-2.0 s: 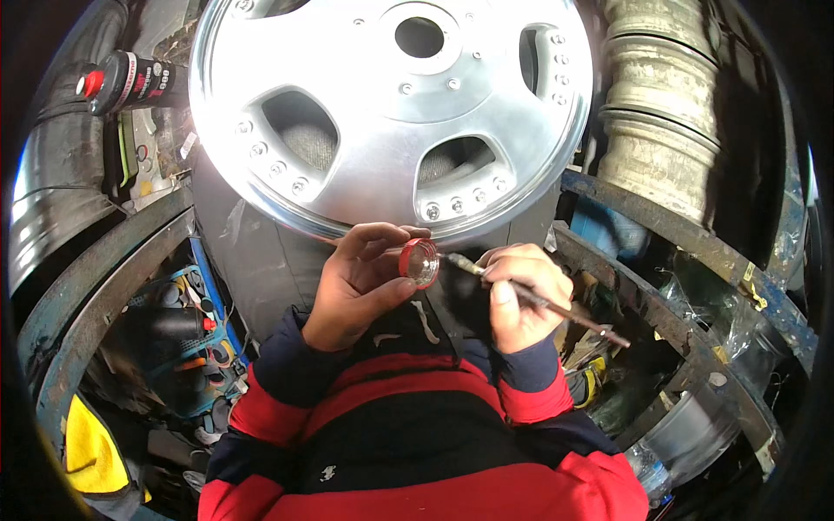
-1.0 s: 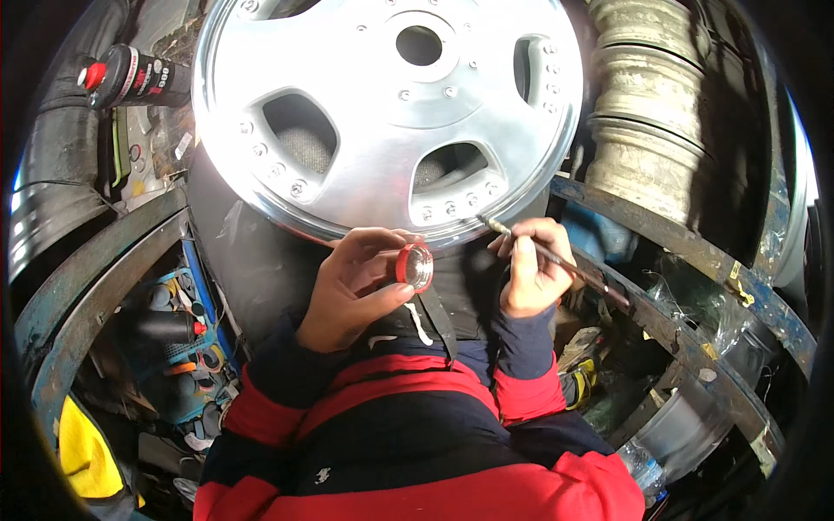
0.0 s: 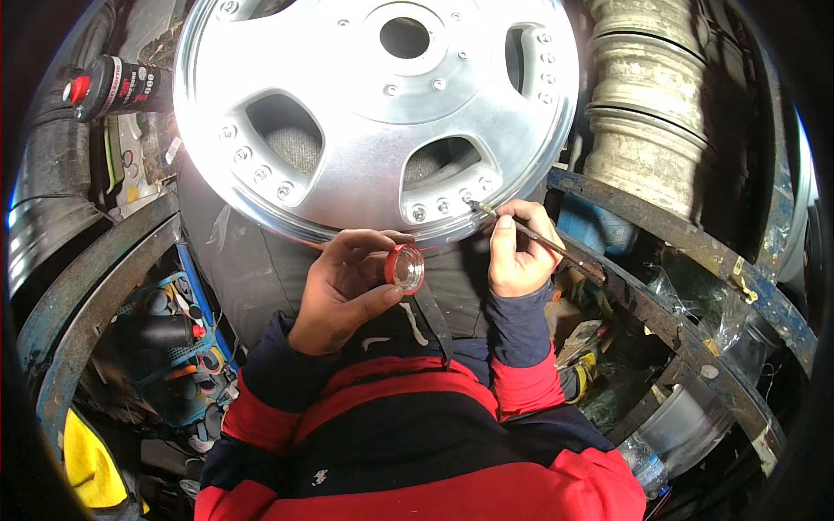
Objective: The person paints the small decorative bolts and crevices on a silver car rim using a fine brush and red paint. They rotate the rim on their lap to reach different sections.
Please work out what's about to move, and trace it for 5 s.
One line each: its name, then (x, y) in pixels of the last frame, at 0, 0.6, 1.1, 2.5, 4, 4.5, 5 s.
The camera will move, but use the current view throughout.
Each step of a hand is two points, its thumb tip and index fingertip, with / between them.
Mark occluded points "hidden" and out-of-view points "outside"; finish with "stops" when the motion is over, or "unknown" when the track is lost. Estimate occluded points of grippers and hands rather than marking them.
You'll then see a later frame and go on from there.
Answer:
fine paintbrush: (536, 236) (536, 235) (537, 236) (529, 290) (558, 217) (550, 226) (547, 229)
right hand: (507, 218)/(505, 212) (506, 218)/(504, 212) (506, 219)/(505, 214) (490, 272)/(491, 266) (532, 201)/(527, 199) (521, 206)/(520, 200) (519, 210)/(520, 203)

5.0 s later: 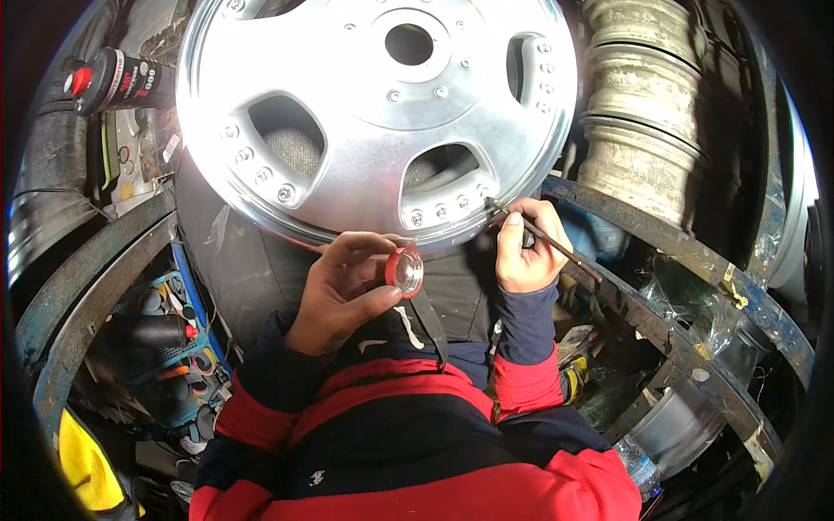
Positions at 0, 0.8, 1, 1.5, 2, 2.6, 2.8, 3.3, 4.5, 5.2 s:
fine paintbrush: (542, 236) (559, 264) (520, 306) (495, 318) (570, 237) (552, 224) stops
right hand: (515, 217)/(516, 210) (527, 239)/(520, 240) (478, 288)/(477, 280) (453, 287)/(453, 281) (548, 217)/(544, 213) (523, 207)/(520, 203) stops

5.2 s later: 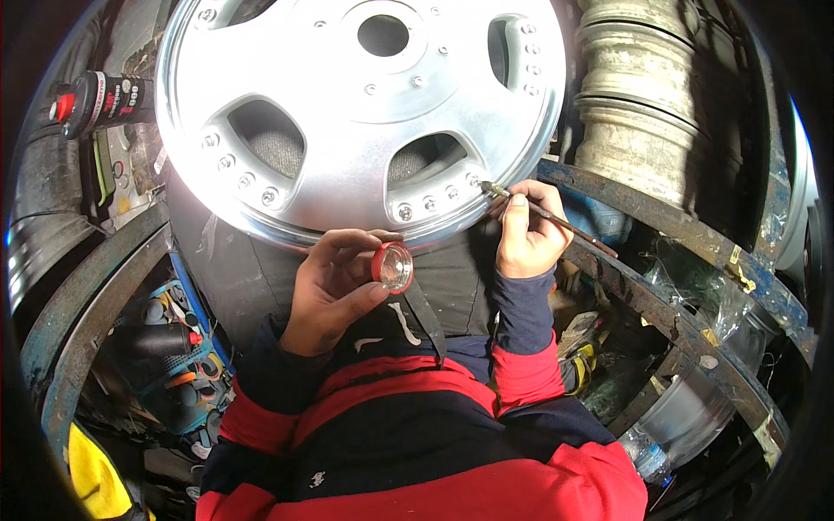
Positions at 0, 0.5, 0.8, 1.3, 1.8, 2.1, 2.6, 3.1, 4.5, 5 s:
small red paint cap: (392, 267) (391, 269) (370, 272) (144, 215) (176, 216) (145, 146) outside (162, 169) (343, 279) (343, 280)
fine paintbrush: (547, 216) (542, 214) (541, 215) (577, 80) (545, 18) (552, 58) (540, 192) (559, 95) (470, 298) (465, 299)
left hand: (385, 293)/(376, 240) (383, 294)/(371, 241) (342, 281)/(349, 233) (120, 239)/(130, 190) (148, 237)/(157, 190) (121, 155)/(141, 108) outside (136, 179)/(142, 134) (325, 297)/(329, 236) (329, 302)/(332, 236)
right hand: (514, 199)/(512, 194) (510, 198)/(510, 192) (506, 197)/(507, 190) (596, 81)/(584, 74) (565, 7)/(546, 7) (574, 49)/(556, 51) (532, 179)/(520, 174) (565, 87)/(545, 82) (406, 294)/(411, 279) (402, 287)/(404, 277)

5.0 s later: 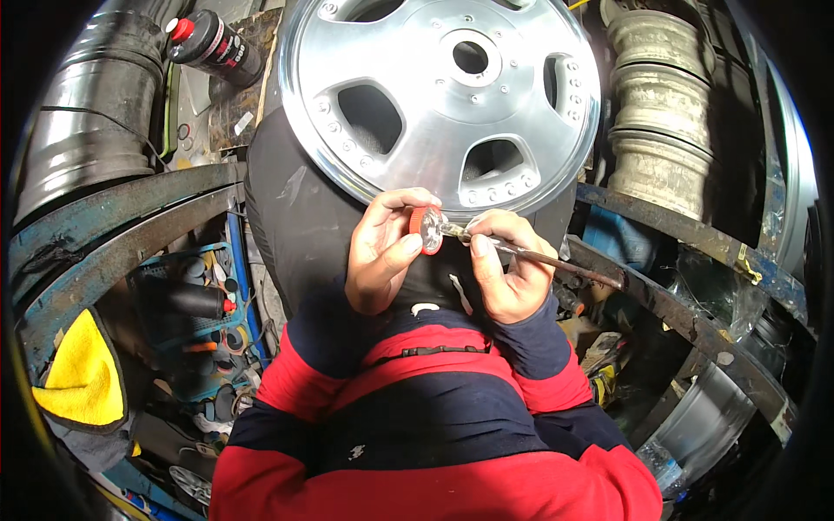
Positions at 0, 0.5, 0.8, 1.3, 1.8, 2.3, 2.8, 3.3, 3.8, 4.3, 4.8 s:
fine paintbrush: (526, 254) (544, 234) (558, 222) (543, 215) stops
left hand: (413, 243)/(422, 194) (414, 235)/(423, 193) (401, 225)/(422, 193) (395, 216)/(422, 194) stops
right hand: (476, 240)/(479, 231) (517, 226)/(513, 217) (531, 210)/(527, 205) (508, 207)/(507, 203) (504, 206)/(504, 204) (509, 203)/(507, 202) (510, 198)/(509, 198) (513, 201)/(511, 202) (509, 204)/(507, 204) stops

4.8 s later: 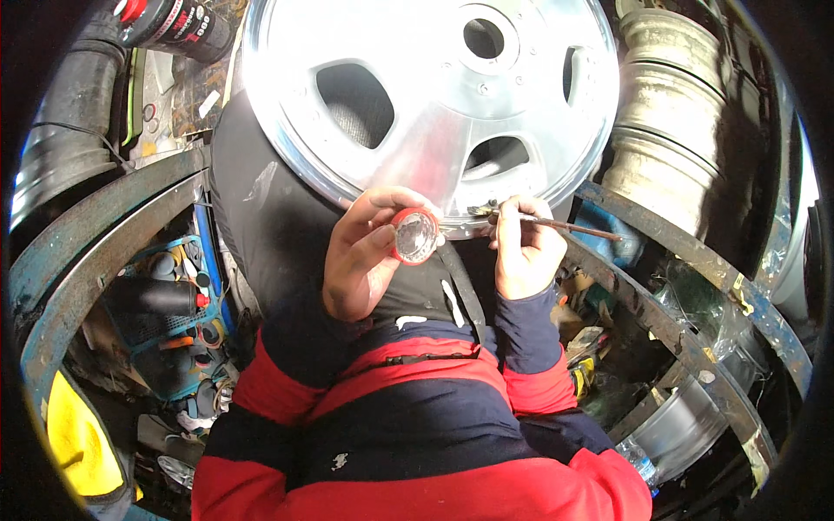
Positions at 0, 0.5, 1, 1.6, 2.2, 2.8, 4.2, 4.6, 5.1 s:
small red paint cap: (413, 236) (416, 236) (428, 233) (435, 236) (428, 235) stops
fine paintbrush: (545, 221) (551, 222) (569, 252) (541, 270) (561, 226) (549, 221) stops
left hand: (384, 228)/(416, 199) (386, 228)/(417, 200) (410, 236)/(426, 197) (424, 248)/(433, 202) (411, 238)/(427, 200) stops
right hand: (506, 207)/(505, 205) (512, 207)/(510, 203) (534, 232)/(533, 226) (494, 247)/(490, 242) (530, 211)/(525, 208) (512, 207)/(510, 204) stops

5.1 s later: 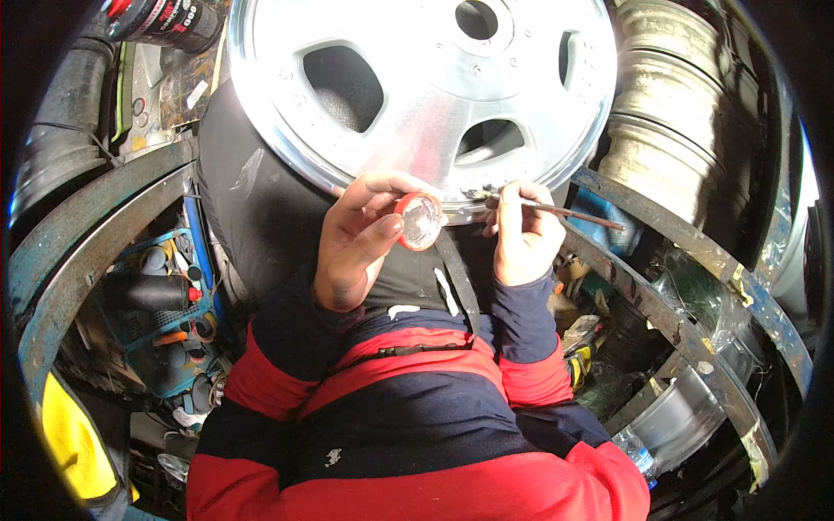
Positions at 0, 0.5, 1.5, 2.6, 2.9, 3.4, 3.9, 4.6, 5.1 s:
small red paint cap: (417, 220) (417, 221) (416, 220) (417, 221) (414, 225) (457, 235) (466, 243) (457, 235) (441, 229)
fine paintbrush: (543, 207) (546, 208) (543, 209) (544, 209) (567, 216) (571, 247) (568, 275) (584, 239) (550, 208)
left hand: (396, 221)/(414, 184) (395, 220)/(414, 184) (396, 216)/(416, 184) (393, 220)/(413, 184) (396, 223)/(411, 186) (440, 245)/(442, 196) (457, 259)/(450, 200) (442, 246)/(438, 196) (422, 225)/(435, 195)
right hand: (507, 193)/(504, 189) (507, 192)/(505, 187) (505, 195)/(503, 190) (507, 193)/(505, 190) (545, 200)/(538, 194) (546, 232)/(545, 221) (529, 253)/(533, 245) (551, 221)/(547, 214) (517, 193)/(515, 190)

